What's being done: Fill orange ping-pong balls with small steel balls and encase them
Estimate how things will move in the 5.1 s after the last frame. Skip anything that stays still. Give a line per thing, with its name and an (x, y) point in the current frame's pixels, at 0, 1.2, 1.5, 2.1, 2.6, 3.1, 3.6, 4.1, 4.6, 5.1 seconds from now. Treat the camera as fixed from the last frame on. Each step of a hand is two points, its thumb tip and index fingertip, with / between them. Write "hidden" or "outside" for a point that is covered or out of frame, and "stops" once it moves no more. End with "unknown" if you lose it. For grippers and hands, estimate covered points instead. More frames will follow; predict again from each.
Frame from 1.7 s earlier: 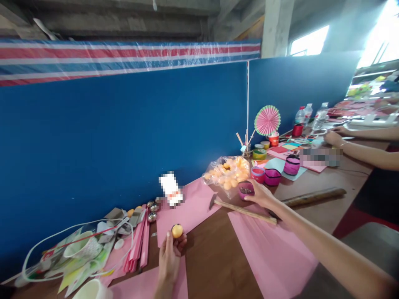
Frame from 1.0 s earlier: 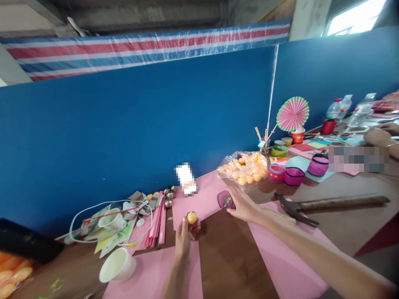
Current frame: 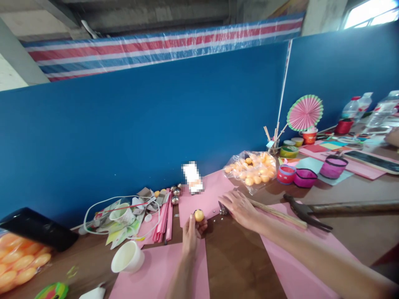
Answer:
orange ping-pong ball with silver studs: (199, 215) (199, 215) (198, 215) (199, 215) (200, 215) (201, 215) (206, 216) (209, 218) stops
small purple container of metal studs: (225, 204) (234, 200) (244, 200) (268, 186) (270, 190) stops
left hand: (194, 214)/(200, 215) (195, 214)/(200, 214) (194, 214)/(199, 214) (194, 214)/(199, 214) (194, 214)/(200, 214) (197, 214)/(202, 214) (203, 219)/(202, 210) (210, 222)/(206, 210) (212, 222)/(209, 213) (214, 224)/(209, 212)
right hand: (234, 208)/(218, 199) (236, 208)/(232, 190) (243, 205)/(245, 187) (265, 193)/(270, 175) (235, 214)/(229, 207) (224, 209)/(222, 213) (227, 207)/(224, 206) (223, 207)/(223, 209) (219, 218)/(218, 219) (218, 221)/(218, 221)

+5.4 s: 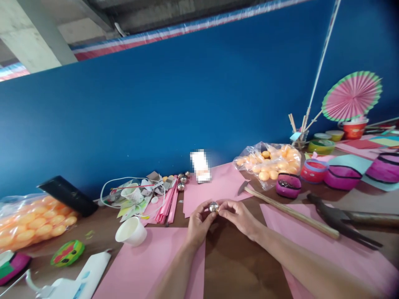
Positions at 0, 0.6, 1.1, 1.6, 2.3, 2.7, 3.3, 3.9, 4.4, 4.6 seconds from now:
left hand: (216, 213)/(213, 201) (215, 214)/(213, 201) (216, 214)/(213, 201) (216, 214)/(213, 201) (216, 214)/(214, 201) (212, 212)/(213, 200) (210, 209)/(215, 202) (214, 215)/(212, 201) (201, 205)/(203, 200) (202, 206)/(202, 196)
right hand: (219, 211)/(220, 213) (220, 211)/(220, 214) (220, 212)/(220, 215) (220, 212)/(222, 213) (219, 210)/(223, 209) (218, 211)/(220, 208) (219, 214)/(217, 204) (221, 214)/(217, 204) (231, 197)/(229, 197) (234, 202)/(230, 204)

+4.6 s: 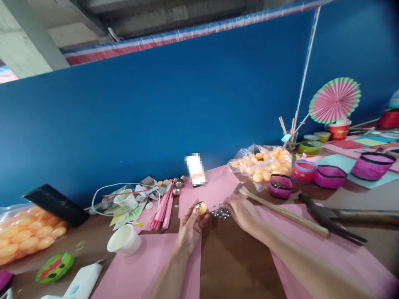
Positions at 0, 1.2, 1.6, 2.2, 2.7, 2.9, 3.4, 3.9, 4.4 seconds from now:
orange ping-pong ball with silver studs: (201, 208) (204, 211) (203, 211) (206, 212) (208, 213) stops
left hand: (197, 210)/(197, 200) (199, 211)/(202, 203) (198, 211)/(202, 201) (201, 212)/(203, 201) (205, 214)/(205, 204) (206, 215)/(206, 204) stops
right hand: (229, 205)/(225, 207) (223, 207)/(220, 207) (222, 208)/(221, 210) (219, 209)/(218, 211) (218, 212)/(217, 214) (216, 214)/(217, 217) stops

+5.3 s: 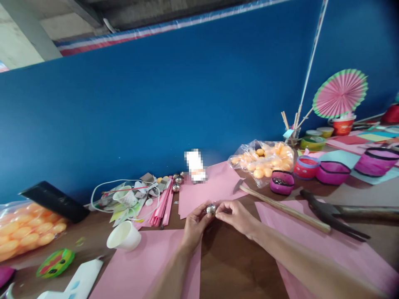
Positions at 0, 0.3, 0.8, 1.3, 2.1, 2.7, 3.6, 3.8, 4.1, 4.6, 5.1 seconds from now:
right hand: (217, 214)/(217, 215) (218, 212)/(217, 214) (216, 211)/(219, 210) (216, 211)/(218, 210) (215, 216)/(213, 206) (214, 218)/(210, 207) (215, 220)/(211, 206) (214, 219)/(211, 209) (214, 219)/(209, 208) (217, 220)/(209, 209) (215, 216)/(209, 202)

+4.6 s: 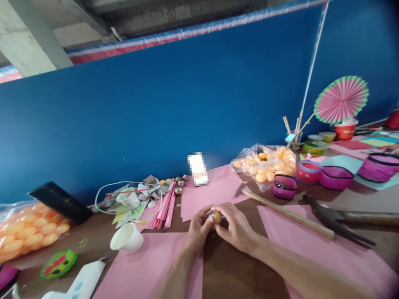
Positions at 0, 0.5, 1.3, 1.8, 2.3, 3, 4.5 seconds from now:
left hand: (213, 218)/(214, 206) (213, 216)/(216, 207) (213, 217)/(216, 210) (211, 216)/(214, 210) (211, 217)/(213, 211) (212, 219)/(215, 209) (218, 227)/(216, 209)
right hand: (220, 223)/(212, 212) (218, 220)/(212, 206) (217, 221)/(209, 209) (217, 219)/(212, 203) (216, 223)/(208, 208) (216, 222)/(207, 214) (216, 220)/(209, 210)

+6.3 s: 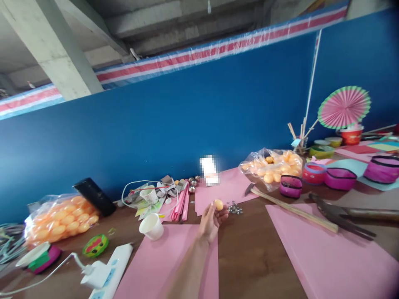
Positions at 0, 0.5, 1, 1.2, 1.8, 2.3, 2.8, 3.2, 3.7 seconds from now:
small hammer with light wooden handle: (291, 208) (291, 208) (291, 208) (287, 204) (273, 208) (258, 226) (260, 222) (260, 224) (260, 226)
left hand: (214, 202)/(221, 201) (214, 202)/(221, 199) (220, 205)/(219, 197) (223, 208)/(219, 196) (226, 210)/(219, 196) stops

